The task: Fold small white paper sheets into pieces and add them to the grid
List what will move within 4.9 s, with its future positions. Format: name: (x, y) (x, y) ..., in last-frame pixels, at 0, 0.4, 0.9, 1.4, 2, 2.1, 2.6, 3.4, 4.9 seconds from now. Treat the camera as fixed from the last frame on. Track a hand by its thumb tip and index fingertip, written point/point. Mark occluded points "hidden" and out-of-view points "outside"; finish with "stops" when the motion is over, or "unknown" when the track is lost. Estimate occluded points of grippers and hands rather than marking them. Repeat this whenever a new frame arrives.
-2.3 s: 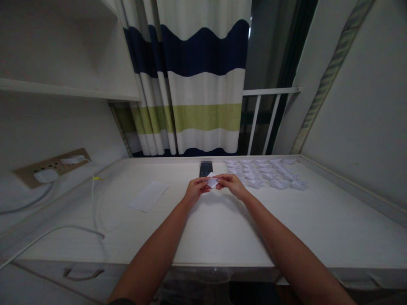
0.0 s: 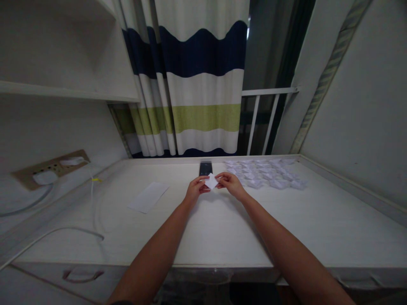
left hand: (207, 181)/(209, 178) (207, 181)/(209, 178) (210, 182)/(208, 180) (211, 183)/(208, 181) (213, 184)/(208, 181) (213, 185)/(208, 180) (214, 186)/(207, 176) (214, 186)/(210, 177) (211, 184)/(210, 176)

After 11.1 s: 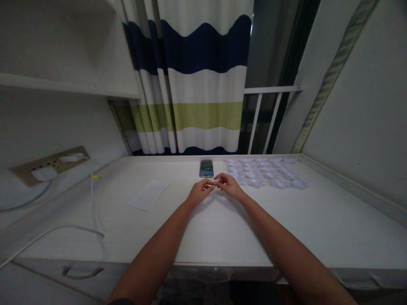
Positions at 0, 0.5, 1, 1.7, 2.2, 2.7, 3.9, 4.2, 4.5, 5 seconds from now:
left hand: (215, 187)/(214, 187) (216, 189)/(212, 182) (215, 189)/(212, 181) (211, 185)/(210, 180) (209, 183)/(209, 181) (211, 182)/(209, 178) (217, 191)/(214, 189) (217, 190)/(213, 189) (218, 190)/(213, 190) (211, 183)/(211, 186)

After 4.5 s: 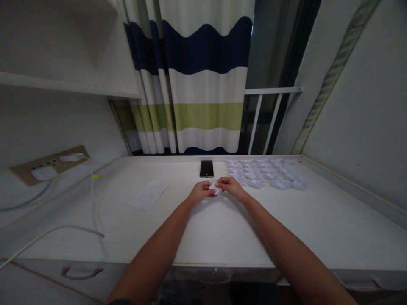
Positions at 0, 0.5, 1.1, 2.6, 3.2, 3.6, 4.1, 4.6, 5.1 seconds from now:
folded white paper piece: (215, 188) (211, 188) (210, 189) (212, 189) (211, 189) (210, 185) (210, 181) (210, 183) (212, 184)
left hand: (218, 191)/(214, 190) (212, 183)/(211, 187) (211, 183)/(210, 187) (213, 185)/(211, 188) (211, 183)/(210, 186) (209, 182)/(209, 183) (209, 180)/(210, 180) stops
right hand: (215, 185)/(214, 186) (213, 189)/(211, 184) (211, 189)/(211, 189) (214, 187)/(212, 189) (212, 188)/(212, 188) (211, 189)/(209, 185) (211, 187)/(210, 178) stops

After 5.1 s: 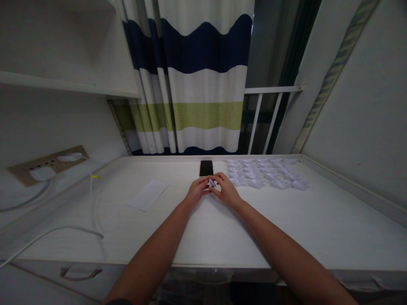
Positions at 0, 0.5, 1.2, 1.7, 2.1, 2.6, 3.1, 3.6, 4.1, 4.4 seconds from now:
left hand: (210, 180)/(212, 179) (212, 182)/(214, 183) (213, 183)/(213, 182) (212, 182)/(213, 183) (212, 182)/(213, 183) (212, 184)/(213, 182) (215, 186)/(216, 182) stops
right hand: (211, 188)/(207, 177) (211, 189)/(206, 179) (212, 188)/(209, 183) (212, 188)/(208, 184) (213, 187)/(210, 184) (213, 187)/(211, 184) stops

